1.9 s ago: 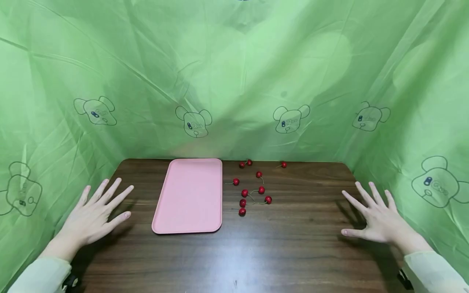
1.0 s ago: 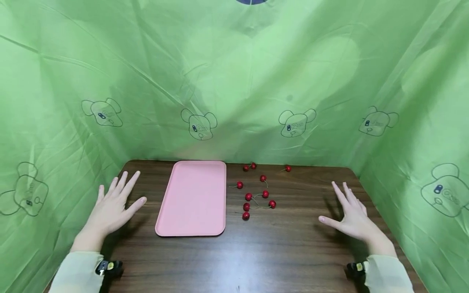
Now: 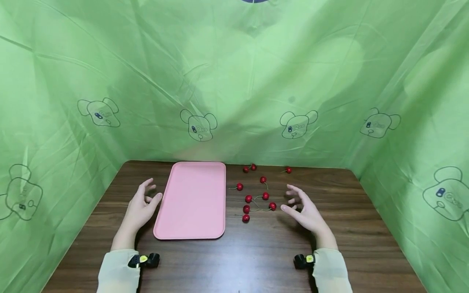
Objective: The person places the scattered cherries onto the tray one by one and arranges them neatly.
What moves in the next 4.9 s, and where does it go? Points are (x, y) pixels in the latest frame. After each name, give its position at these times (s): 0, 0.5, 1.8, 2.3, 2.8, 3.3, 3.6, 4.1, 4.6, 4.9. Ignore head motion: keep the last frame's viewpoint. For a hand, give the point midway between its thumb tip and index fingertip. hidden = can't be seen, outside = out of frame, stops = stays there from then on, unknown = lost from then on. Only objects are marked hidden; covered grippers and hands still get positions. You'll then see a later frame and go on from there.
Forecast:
pink tray: (192, 199) (192, 200) (201, 199) stops
red cherry: (273, 206) (273, 206) (273, 206) (273, 206) (274, 208) (275, 209) (275, 210) (275, 210) (276, 203) (269, 191)
left hand: (153, 187) (160, 193) (170, 197) stops
right hand: (286, 197) (275, 204) (272, 206) (271, 206) (271, 211) (273, 212) (274, 212) (273, 212) (275, 206) (266, 193)

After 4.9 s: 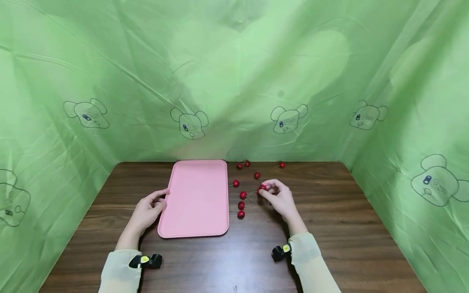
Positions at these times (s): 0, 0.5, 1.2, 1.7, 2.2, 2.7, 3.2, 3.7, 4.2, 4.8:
red cherry: (263, 187) (223, 176) (192, 176) (179, 185) (175, 188) stops
right hand: (260, 189) (221, 177) (188, 178) (176, 187) (171, 190) (172, 187) (204, 174) (259, 176) (264, 186) (260, 192)

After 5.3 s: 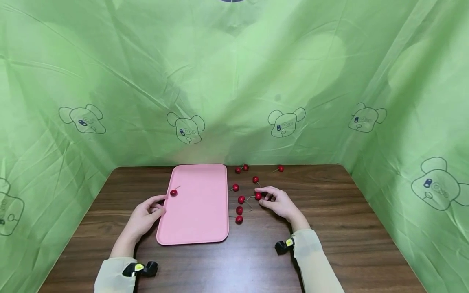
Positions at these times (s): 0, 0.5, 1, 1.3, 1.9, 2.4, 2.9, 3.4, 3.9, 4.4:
red cherry: (258, 196) (257, 197) (257, 198) (258, 198) (258, 197) (252, 190) (228, 175) (208, 172) (190, 184) (189, 191)
right hand: (257, 197) (257, 198) (256, 200) (256, 201) (257, 199) (249, 191) (225, 177) (204, 174) (187, 185) (185, 193)

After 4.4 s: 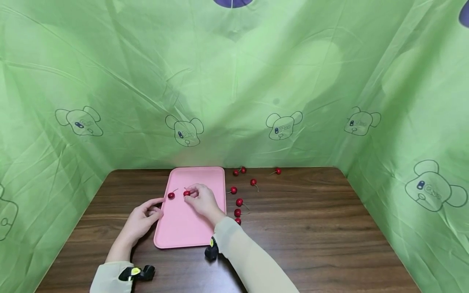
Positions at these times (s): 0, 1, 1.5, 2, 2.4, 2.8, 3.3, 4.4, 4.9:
right hand: (183, 195) (184, 196) (189, 194) (221, 188) (245, 189) (248, 196) (242, 200) stops

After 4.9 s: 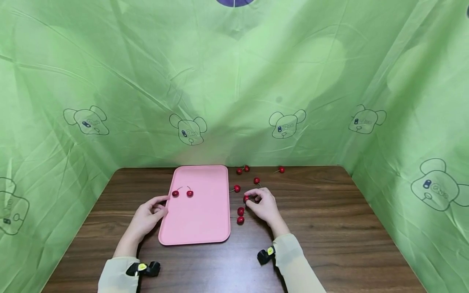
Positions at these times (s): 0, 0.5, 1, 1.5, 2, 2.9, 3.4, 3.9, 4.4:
red cherry: (245, 199) (247, 198) (245, 198) (246, 198) (249, 196) (250, 195) (251, 194) (247, 190) (240, 180)
right hand: (245, 200) (245, 199) (245, 200) (244, 200) (247, 198) (247, 198) (248, 197) (244, 193) (237, 182)

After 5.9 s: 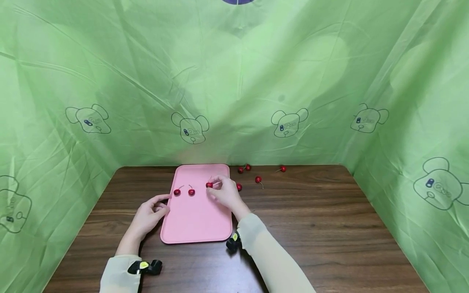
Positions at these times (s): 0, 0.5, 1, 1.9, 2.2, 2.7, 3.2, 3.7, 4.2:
right hand: (206, 187) (204, 191) (202, 193) (203, 193) (208, 191) (223, 185) (246, 181) (261, 176) (257, 181)

